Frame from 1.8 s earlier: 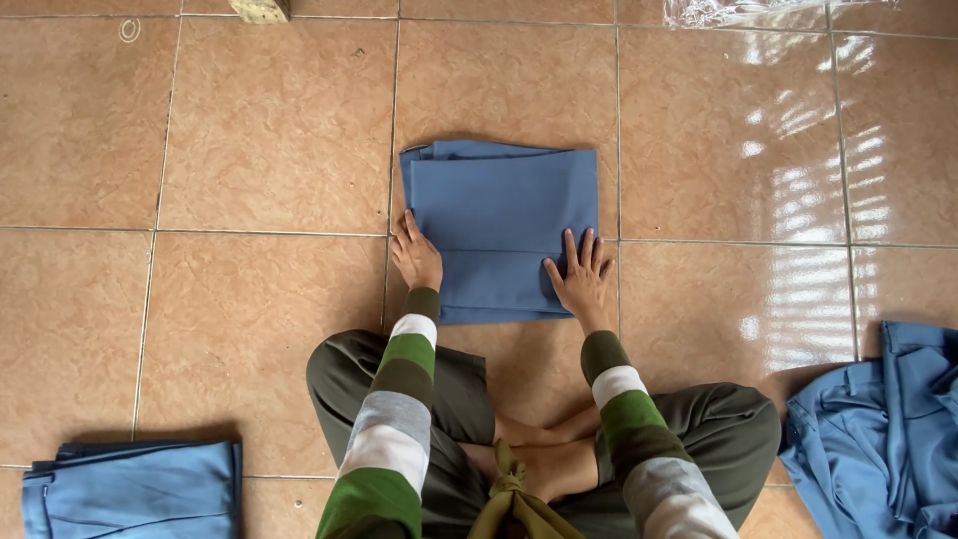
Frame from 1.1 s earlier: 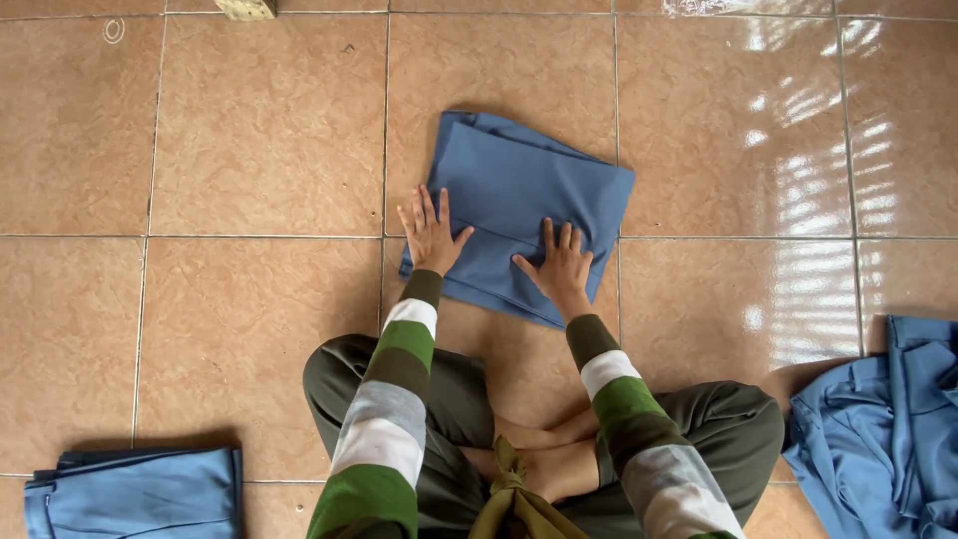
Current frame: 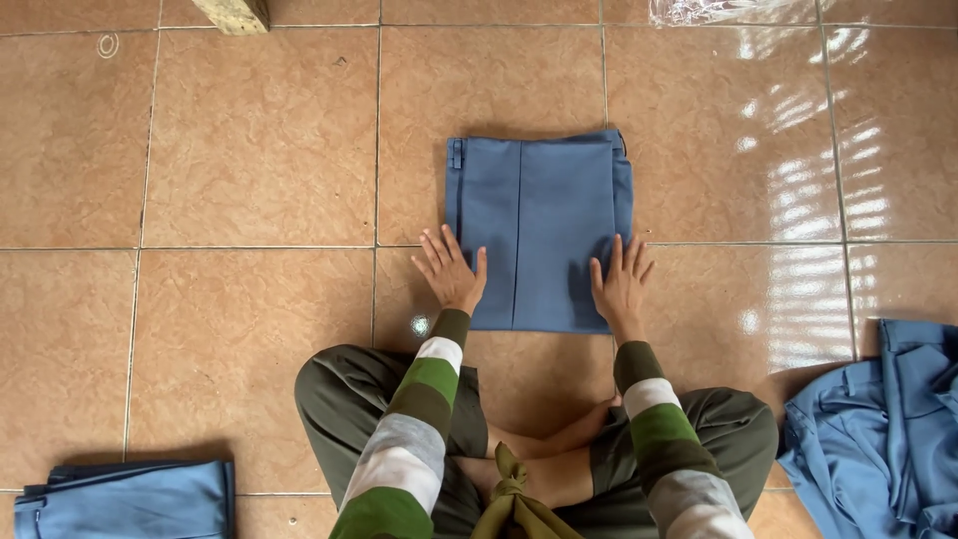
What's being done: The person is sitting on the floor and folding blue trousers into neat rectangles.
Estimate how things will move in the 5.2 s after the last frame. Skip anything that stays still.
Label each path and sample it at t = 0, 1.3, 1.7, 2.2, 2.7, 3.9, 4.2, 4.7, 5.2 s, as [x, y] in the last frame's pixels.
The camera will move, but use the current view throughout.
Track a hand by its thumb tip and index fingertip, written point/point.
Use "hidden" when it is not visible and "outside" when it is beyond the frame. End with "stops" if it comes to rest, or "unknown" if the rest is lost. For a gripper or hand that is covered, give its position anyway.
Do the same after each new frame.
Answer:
folded blue trousers: [539, 232] [539, 232] [534, 243] [586, 224] [560, 227] [538, 238] [538, 238] [538, 238] [533, 249]
left hand: [482, 248]/[444, 226] [504, 229]/[470, 201] [503, 242]/[469, 213] [581, 190]/[590, 205] [493, 192]/[498, 201] [479, 243]/[450, 214] [521, 215]/[495, 182] [476, 219]/[450, 196] [489, 242]/[467, 253]
right hand: [592, 260]/[616, 235] [575, 225]/[603, 197] [580, 256]/[605, 244] [584, 219]/[607, 202] [498, 242]/[504, 205] [584, 250]/[604, 224] [555, 209]/[575, 185] [595, 229]/[622, 204] [570, 246]/[591, 255]

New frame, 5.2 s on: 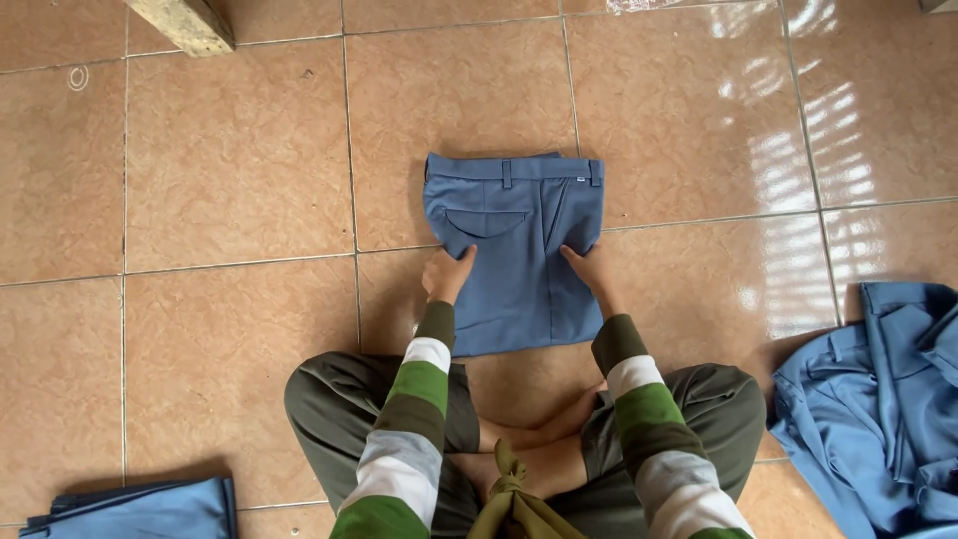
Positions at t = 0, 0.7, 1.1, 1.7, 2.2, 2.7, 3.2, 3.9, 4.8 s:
folded blue trousers: [516, 252] [533, 245] [465, 223] [218, 303] [116, 511] outside outside outside outside
left hand: [474, 247]/[453, 259] [489, 226]/[472, 233] [408, 205]/[398, 207] [160, 333]/[161, 329] outside outside outside outside [335, 223]/[294, 203]
right hand: [555, 244]/[578, 252] [583, 230]/[603, 220] [521, 201]/[548, 183] [261, 258]/[287, 224] [123, 450]/[134, 420] [178, 511]/[151, 474] [224, 483]/[209, 447] [236, 471]/[211, 458] [367, 244]/[371, 197]

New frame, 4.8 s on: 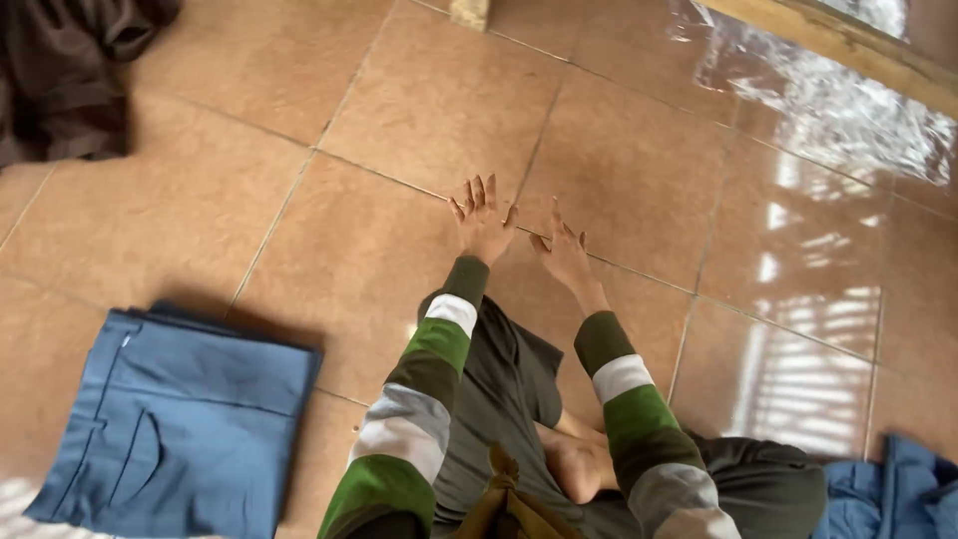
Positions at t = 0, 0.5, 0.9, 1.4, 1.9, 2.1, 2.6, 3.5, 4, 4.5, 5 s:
blue trousers: [924, 487] [924, 487] [924, 487] [924, 487] [924, 487] outside outside outside [885, 354] [701, 264] [613, 247]
left hand: [516, 208]/[490, 175] [628, 268]/[613, 234] [724, 320]/[717, 282] [824, 421]/[829, 381] [829, 471]/[841, 436] [832, 477]/[842, 444] [845, 501]/[848, 408] [803, 395]/[820, 344] [787, 346]/[804, 313] [691, 252]/[702, 240] [572, 322]/[617, 308]
right hand: [532, 238]/[554, 202] [661, 292]/[695, 264] [754, 343]/[803, 328] [842, 451]/[890, 465] [846, 497]/[868, 510] [856, 497]/[886, 517] [942, 510]/outside outside/[873, 449] [900, 400]/[834, 367] [708, 288]/[706, 269] [624, 280]/[653, 277]

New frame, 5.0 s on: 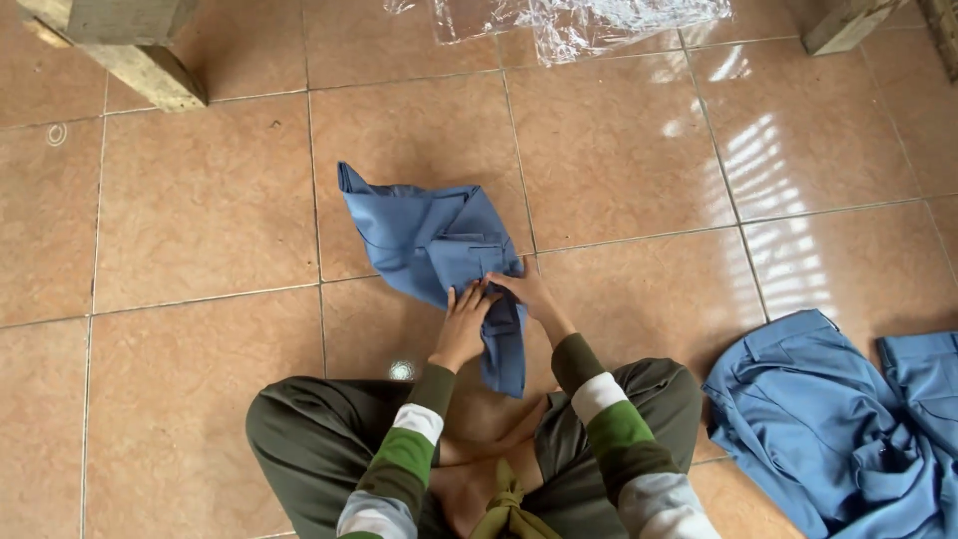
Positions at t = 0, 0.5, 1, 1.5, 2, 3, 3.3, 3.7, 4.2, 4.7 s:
blue trousers: [446, 255] [437, 246] [392, 279] [354, 281] [368, 272] [474, 202] [481, 208] [451, 208] [398, 210] [385, 211]
left hand: [469, 329]/[500, 296] [451, 245]/[432, 234] [387, 306]/[397, 268] [291, 264]/[294, 229] [218, 238]/[217, 206] [316, 269]/[311, 256] [392, 259]/[348, 237] [437, 280]/[404, 247] [463, 291]/[438, 245] [413, 246]/[414, 218]
right hand: [483, 273]/[519, 249] [473, 249]/[490, 256] [448, 256]/[421, 198] [463, 260]/[461, 239] [499, 262]/[505, 270] [560, 262]/[555, 252] [546, 283]/[547, 267] [540, 277]/[535, 262] [529, 241]/[531, 240] [508, 250]/[499, 240]

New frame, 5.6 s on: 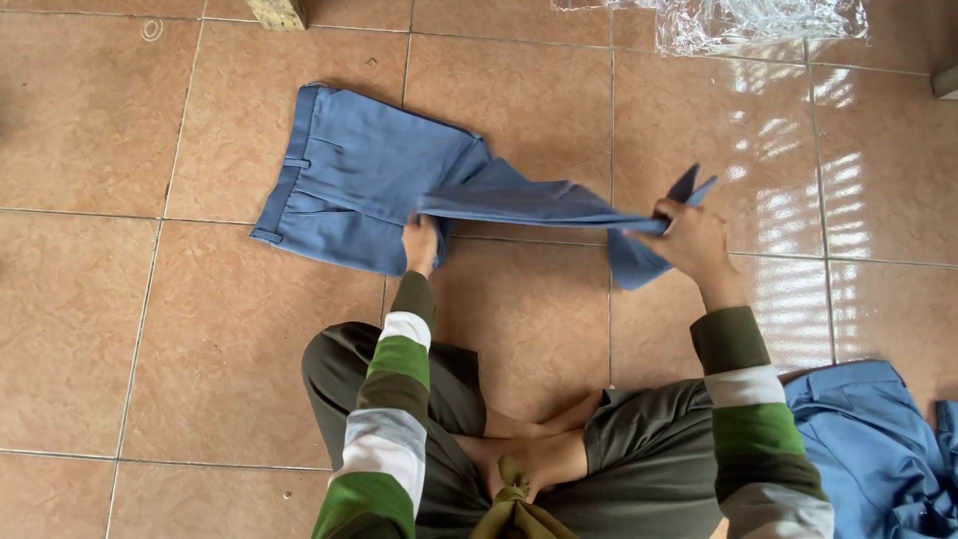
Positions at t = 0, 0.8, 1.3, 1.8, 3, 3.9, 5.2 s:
blue trousers: [457, 192] [441, 187] [507, 227] [489, 218] [438, 214] [442, 210] [439, 224]
left hand: [425, 212]/[419, 207] [352, 189]/[348, 165] [487, 298]/[480, 267] [443, 255]/[409, 223] [495, 271]/[479, 252] [494, 272]/[474, 248] [488, 255]/[472, 232]
right hand: [630, 235]/[655, 225] [639, 266]/[646, 265] [720, 290]/[738, 278] [698, 301]/[703, 298] [613, 248]/[627, 237] [724, 199]/[733, 193] [522, 254]/[534, 227]

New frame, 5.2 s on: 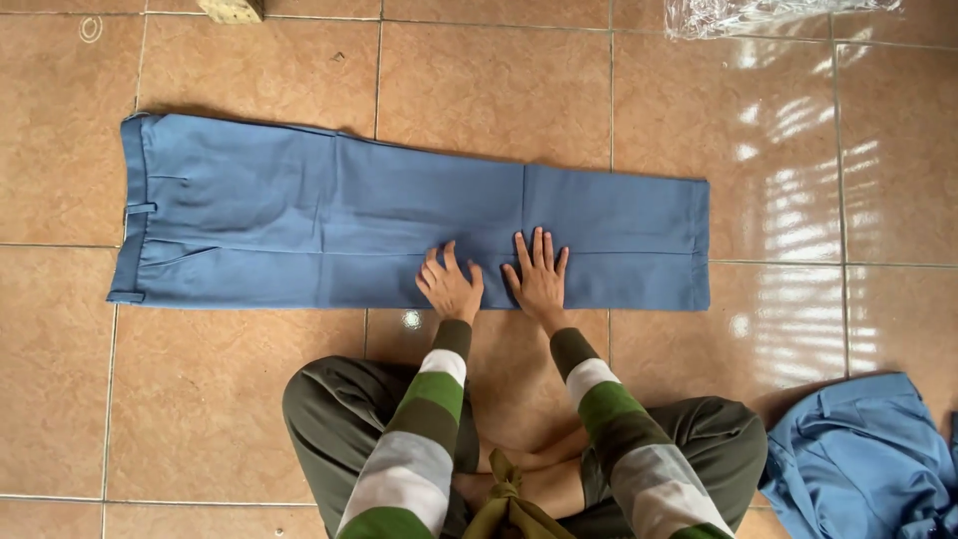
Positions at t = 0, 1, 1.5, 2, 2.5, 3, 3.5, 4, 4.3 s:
blue trousers: [412, 228] [412, 228] [412, 228] [414, 236] [404, 237] [441, 241] [490, 249] [472, 247] [456, 245]
left hand: [469, 264]/[451, 241] [472, 255]/[457, 228] [473, 257]/[459, 228] [471, 257]/[456, 228] [474, 260]/[455, 229] [456, 265]/[437, 237] [476, 286]/[459, 254] [475, 287]/[454, 253] [475, 287]/[462, 261]
right hand: [506, 263]/[518, 233] [485, 271]/[487, 239] [659, 235]/[678, 212] [676, 274]/[693, 275] [597, 270]/[614, 240] [638, 270]/[653, 246] [691, 274]/[709, 253] [628, 256]/[646, 244] [547, 253]/[561, 240]

